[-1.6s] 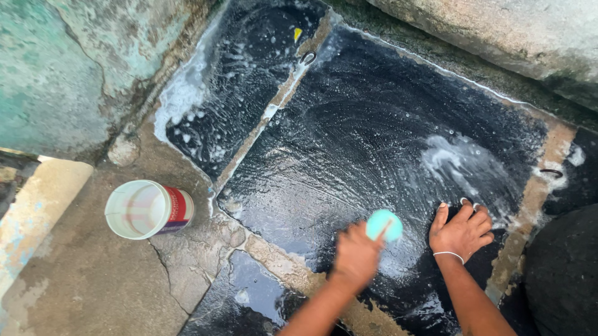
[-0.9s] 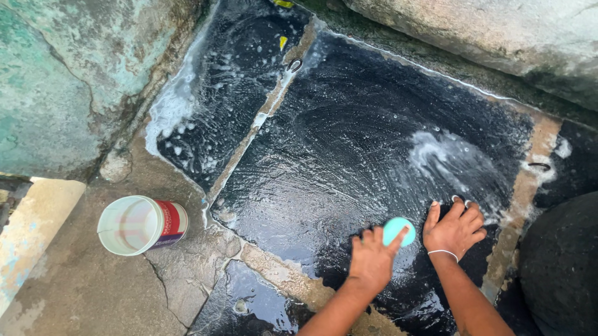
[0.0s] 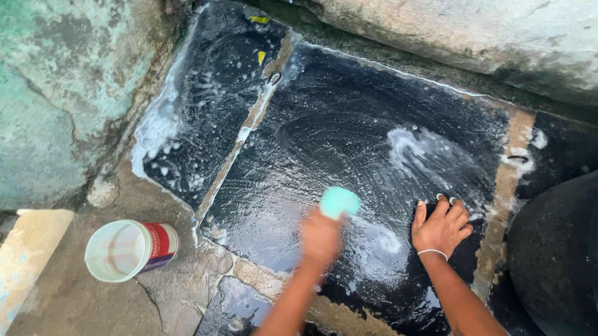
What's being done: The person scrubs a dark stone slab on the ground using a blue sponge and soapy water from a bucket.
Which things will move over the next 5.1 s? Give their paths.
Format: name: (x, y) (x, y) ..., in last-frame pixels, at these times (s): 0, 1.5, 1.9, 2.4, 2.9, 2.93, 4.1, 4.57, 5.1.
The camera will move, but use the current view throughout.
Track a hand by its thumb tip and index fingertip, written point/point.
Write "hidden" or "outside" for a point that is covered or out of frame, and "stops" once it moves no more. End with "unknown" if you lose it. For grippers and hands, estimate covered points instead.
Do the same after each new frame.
turquoise scrub brush: (337, 205) (364, 197) (266, 170) (269, 162) (396, 209) (390, 206) (238, 149) (381, 168) (327, 140)
left hand: (341, 218)/(320, 219) (359, 211)/(352, 204) (274, 174)/(251, 178) (276, 170)/(267, 172) (386, 223)/(390, 205) (379, 217)/(378, 204) (249, 155)/(229, 144) (378, 174)/(363, 170) (335, 147)/(309, 145)

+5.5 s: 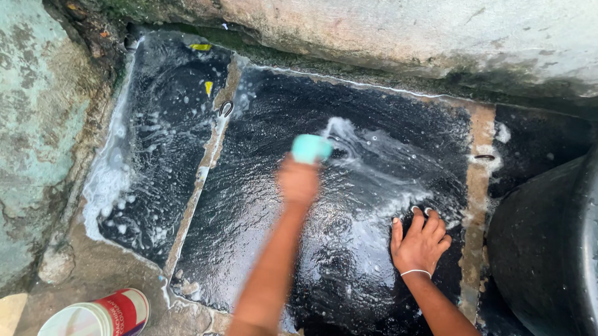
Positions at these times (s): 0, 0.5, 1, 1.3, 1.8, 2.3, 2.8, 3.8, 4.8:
turquoise scrub brush: (310, 152) (199, 141) (376, 146) (331, 153) (281, 208) (320, 245) (335, 281) (445, 213) (402, 192)
left hand: (315, 158)/(298, 161) (218, 146)/(195, 144) (378, 156)/(360, 152) (338, 161)/(316, 162) (294, 224)/(277, 198) (300, 302)/(254, 242) (295, 308)/(253, 241) stops
right hand: (396, 222)/(418, 209) (397, 219)/(419, 207) (396, 220)/(418, 208) (396, 221)/(418, 209) (395, 220)/(416, 209) (306, 272)/(333, 240) (345, 314)/(330, 285) (435, 230)/(457, 234) (384, 206)/(404, 207)

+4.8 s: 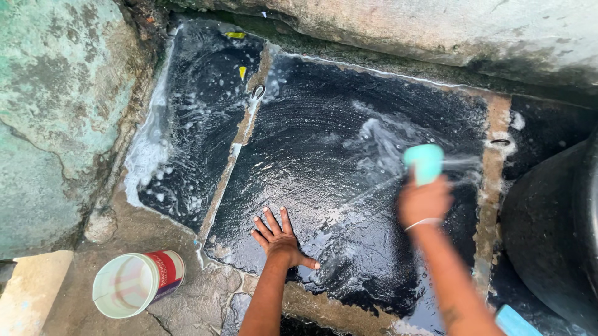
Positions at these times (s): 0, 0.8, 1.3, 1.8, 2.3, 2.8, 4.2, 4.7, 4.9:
turquoise scrub brush: (424, 165) (429, 158) (396, 161) (323, 185) (459, 139) (307, 172) (392, 112) (422, 112) (468, 104)
left hand: (319, 267)/(280, 209) (320, 264)/(279, 208) (322, 262)/(281, 206) (322, 252)/(279, 204) (320, 251)/(282, 195) (319, 250)/(283, 194) (321, 245)/(281, 193) stops
right hand: (407, 178)/(426, 180) (416, 168)/(438, 173) (398, 181)/(410, 182) (321, 198)/(335, 201) (447, 157)/(464, 134) (311, 187)/(315, 180) (388, 129)/(405, 120) (417, 117)/(442, 118) (457, 124)/(472, 100)

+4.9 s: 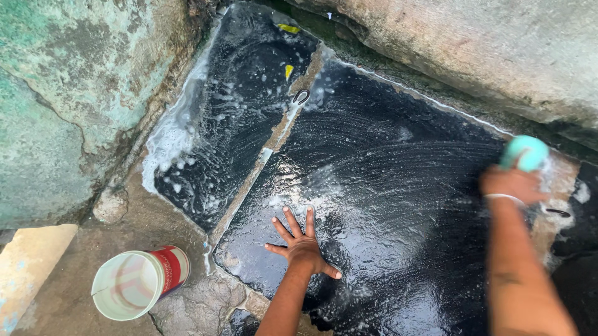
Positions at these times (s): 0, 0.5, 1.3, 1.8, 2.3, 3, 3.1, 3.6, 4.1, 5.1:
turquoise scrub brush: (523, 156) (362, 150) (253, 166) (475, 223) (338, 183) (277, 196) (336, 155) (242, 258) (265, 175) (345, 147)
left hand: (341, 275)/(307, 209) (341, 275)/(307, 208) (337, 276)/(316, 216) (341, 280)/(308, 212) (277, 302)/(221, 259) (277, 309)/(224, 259) (276, 310)/(223, 260) (274, 303)/(222, 257) (279, 310)/(223, 260) (278, 308)/(222, 259)
right hand: (505, 173)/(529, 152) (360, 171)/(363, 160) (261, 192)/(252, 167) (452, 237)/(485, 225) (338, 206)/(349, 196) (279, 213)/(301, 206) (332, 174)/(357, 158) (249, 288)/(241, 258) (268, 190)/(284, 178) (335, 167)/(364, 155)

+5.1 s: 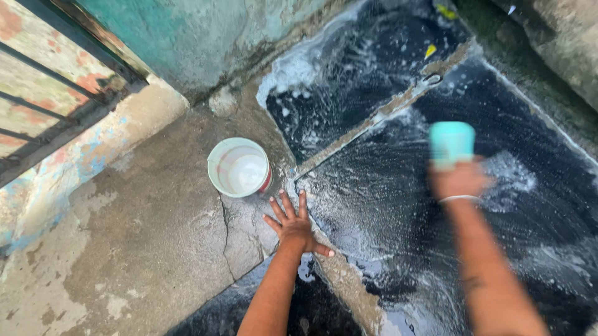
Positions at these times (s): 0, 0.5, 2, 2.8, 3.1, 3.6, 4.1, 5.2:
turquoise scrub brush: (452, 146) (343, 219) (335, 223) (323, 222) (486, 196) (333, 216) (439, 179) (369, 170)
right hand: (433, 159)/(466, 161) (341, 243)/(358, 226) (332, 253)/(333, 228) (329, 245)/(334, 222) (460, 208)/(489, 191) (336, 239)/(335, 216) (415, 201)/(446, 191) (370, 192)/(381, 189)

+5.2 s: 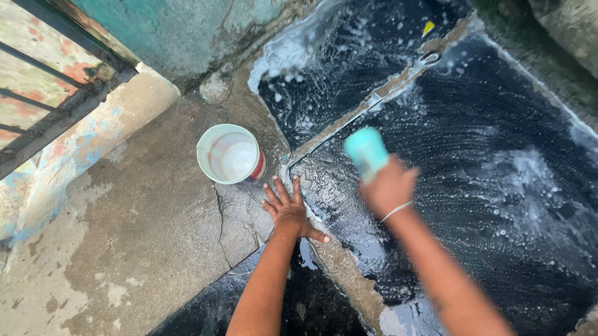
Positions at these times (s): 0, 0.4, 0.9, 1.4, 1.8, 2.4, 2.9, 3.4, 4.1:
turquoise scrub brush: (367, 152) (418, 130) (412, 102) (304, 174) (385, 95) (362, 120) (384, 105) (387, 142) (353, 202)
right hand: (368, 174)/(379, 171) (406, 152)/(432, 140) (400, 127)/(420, 110) (310, 201)/(305, 172) (375, 116)/(385, 86) (358, 145)/(357, 116) (372, 128)/(381, 98) (381, 165)/(395, 158) (343, 231)/(353, 210)

